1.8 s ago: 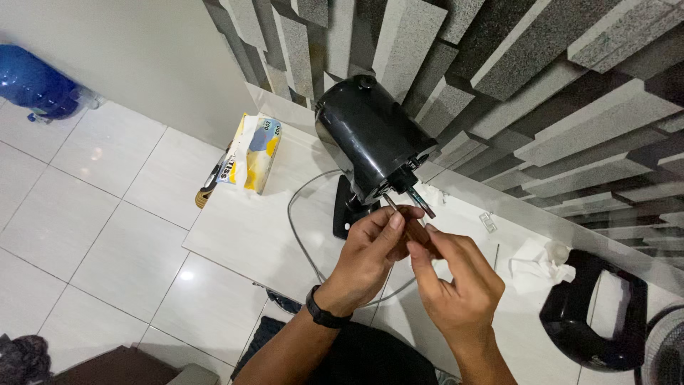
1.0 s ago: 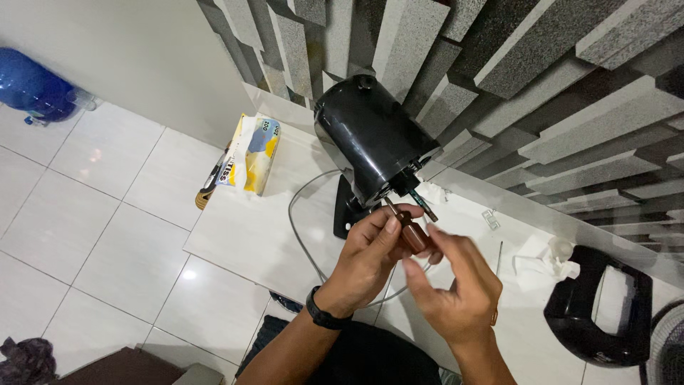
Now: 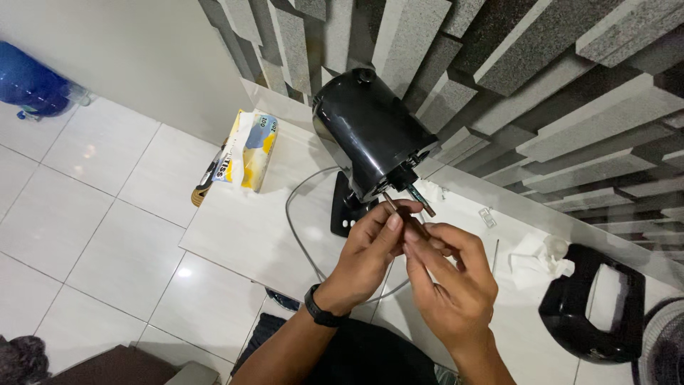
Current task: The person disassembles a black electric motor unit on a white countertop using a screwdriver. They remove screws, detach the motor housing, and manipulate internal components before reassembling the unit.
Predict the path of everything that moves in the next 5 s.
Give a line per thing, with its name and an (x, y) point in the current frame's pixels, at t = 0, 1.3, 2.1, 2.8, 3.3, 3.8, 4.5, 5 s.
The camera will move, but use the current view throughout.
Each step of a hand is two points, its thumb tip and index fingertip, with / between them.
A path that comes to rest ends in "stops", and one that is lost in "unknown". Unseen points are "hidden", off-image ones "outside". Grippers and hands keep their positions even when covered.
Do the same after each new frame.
stubby brown-handled screwdriver: (409, 222) (406, 228) (404, 232) (405, 230) (405, 230) (364, 257) (348, 200) (351, 190)
left hand: (396, 217)/(420, 208) (396, 218)/(420, 211) (391, 217)/(416, 210) (389, 217)/(416, 208) (389, 220)/(415, 212) (361, 227)/(374, 258) (395, 204)/(351, 197) (399, 201)/(353, 190)
right hand: (410, 251)/(417, 236) (405, 255)/(416, 242) (404, 262)/(423, 238) (405, 257)/(416, 244) (408, 256)/(428, 234) (407, 228)/(415, 219) (400, 199)/(409, 194) (401, 196)/(408, 190)

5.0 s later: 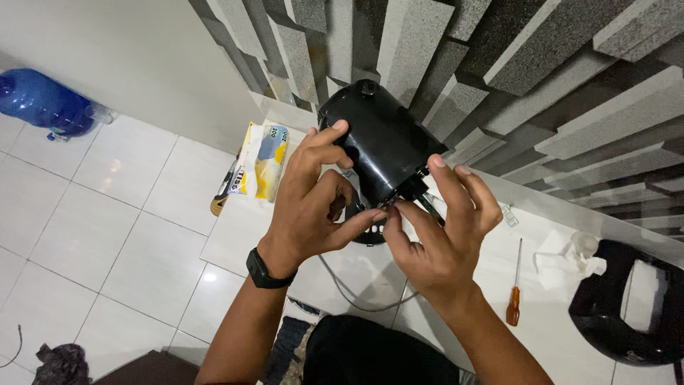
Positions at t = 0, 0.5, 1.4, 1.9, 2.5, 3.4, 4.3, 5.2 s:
stubby brown-handled screwdriver: (338, 206) (336, 207) (335, 207) (339, 205) (346, 211) (336, 235) (415, 290) (434, 286)
small metal screw: (386, 207) (385, 206) (386, 206) (394, 206) (393, 210) (519, 241) (469, 231) (466, 224)
left hand: (388, 215)/(340, 206) (384, 211)/(340, 201) (378, 204)/(343, 197) (383, 204)/(347, 196) (387, 206)/(355, 203) (361, 213)/(346, 220) (435, 283)/(424, 287) (438, 289)/(439, 286)
right hand: (393, 208)/(398, 202) (395, 208)/(399, 204) (390, 214)/(394, 212) (397, 216)/(406, 207) (394, 216)/(404, 210) (516, 243)/(530, 246) (466, 240)/(474, 232) (462, 230)/(466, 225)

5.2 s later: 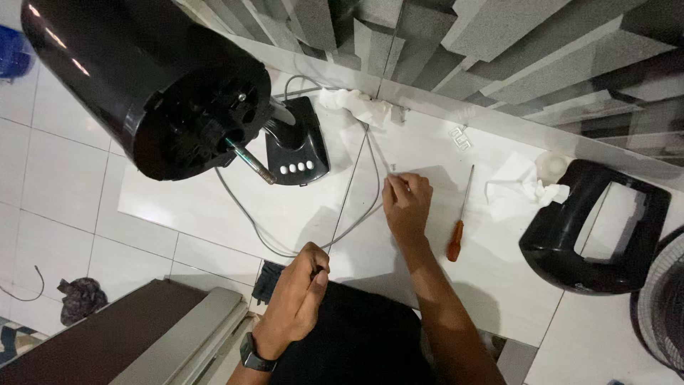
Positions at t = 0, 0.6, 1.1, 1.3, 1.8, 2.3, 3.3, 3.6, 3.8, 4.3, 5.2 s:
stubby brown-handled screwdriver: (316, 272) (318, 274) (314, 271) (316, 274) (325, 236) (330, 185) (271, 154) (260, 175) (251, 174) (244, 176) (247, 178)
left hand: (320, 275)/(323, 271) (324, 273)/(324, 274) (321, 270)/(321, 272) (323, 273)/(322, 275) (336, 242)/(331, 222) (237, 253)/(190, 237) (243, 226)/(129, 113) (245, 234)/(130, 129) (244, 239)/(133, 133) (270, 235)/(215, 170) (238, 216)/(167, 137)
right hand: (385, 182)/(389, 176) (379, 179)/(383, 174) (390, 185)/(397, 171) (390, 182)/(393, 174) (357, 235)/(354, 209) (327, 202)/(329, 189) (269, 170)/(282, 166) (254, 190)/(262, 166) (254, 191)/(257, 164) (257, 194)/(225, 157) (253, 190)/(248, 169)

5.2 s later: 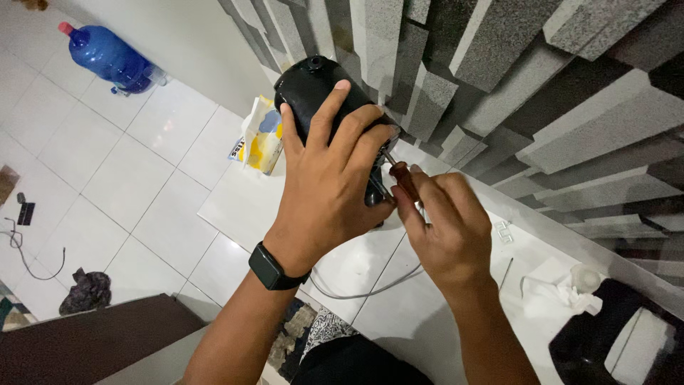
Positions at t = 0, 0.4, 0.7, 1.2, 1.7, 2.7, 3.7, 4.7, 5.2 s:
left hand: (386, 202)/(393, 132) (388, 183)/(395, 162) (392, 173)/(394, 156) (388, 168)/(392, 133) (388, 174)/(392, 137) (382, 175)/(392, 140) (387, 174)/(393, 137) (385, 171)/(393, 139) (392, 177)/(387, 119)
right hand: (401, 188)/(410, 170) (406, 184)/(406, 180) (410, 195)/(413, 167) (413, 194)/(432, 174) (408, 195)/(412, 180) (408, 199)/(424, 175) (415, 192)/(427, 169) (412, 196)/(431, 172) (411, 204)/(428, 184)

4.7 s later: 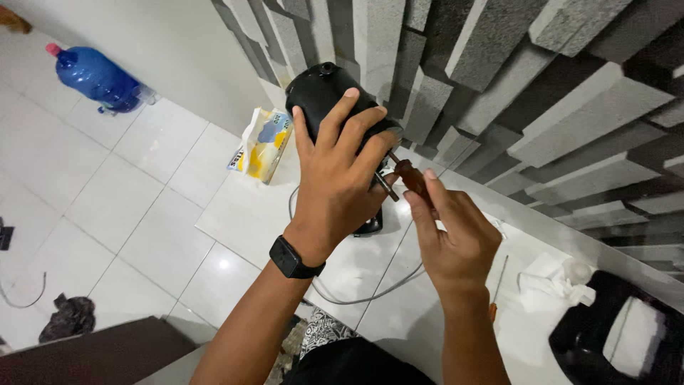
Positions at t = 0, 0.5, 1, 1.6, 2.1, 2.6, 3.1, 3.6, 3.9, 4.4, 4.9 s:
left hand: (384, 171)/(393, 140) (391, 177)/(387, 121) (399, 192)/(386, 116) (394, 192)/(389, 132) (393, 192)/(388, 133) (393, 186)/(389, 134) (392, 190)/(391, 135) (395, 194)/(388, 137) stops
right hand: (410, 195)/(427, 170) (410, 202)/(426, 181) (413, 203)/(426, 183) (417, 204)/(426, 185) (418, 202)/(434, 176) (416, 204)/(432, 183) (421, 201)/(436, 184) (421, 198)/(437, 176) (423, 201)/(427, 183) (422, 203)/(431, 176) (429, 198)/(434, 174)

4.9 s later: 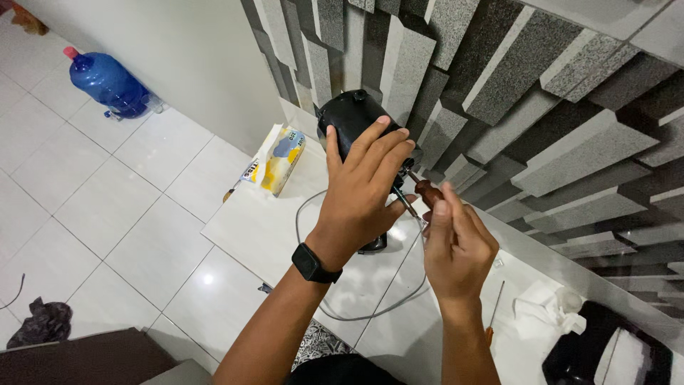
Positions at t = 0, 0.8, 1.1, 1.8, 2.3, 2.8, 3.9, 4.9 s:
stubby brown-handled screwdriver: (427, 191) (429, 196) (430, 200) (431, 201) (432, 198) (436, 199) (439, 203) (428, 210)
left hand: (409, 199)/(410, 146) (411, 201)/(412, 150) (409, 203)/(413, 150) (409, 206)/(417, 153) (425, 226)/(433, 187) (421, 224)/(427, 168) (418, 207)/(430, 196) (411, 204)/(430, 199)
right hand: (438, 204)/(443, 183) (430, 215)/(434, 202) (427, 214)/(443, 200) (429, 214)/(431, 209) (438, 217)/(437, 200) (437, 214)/(454, 192) (437, 221)/(439, 210) (431, 220)/(441, 199)

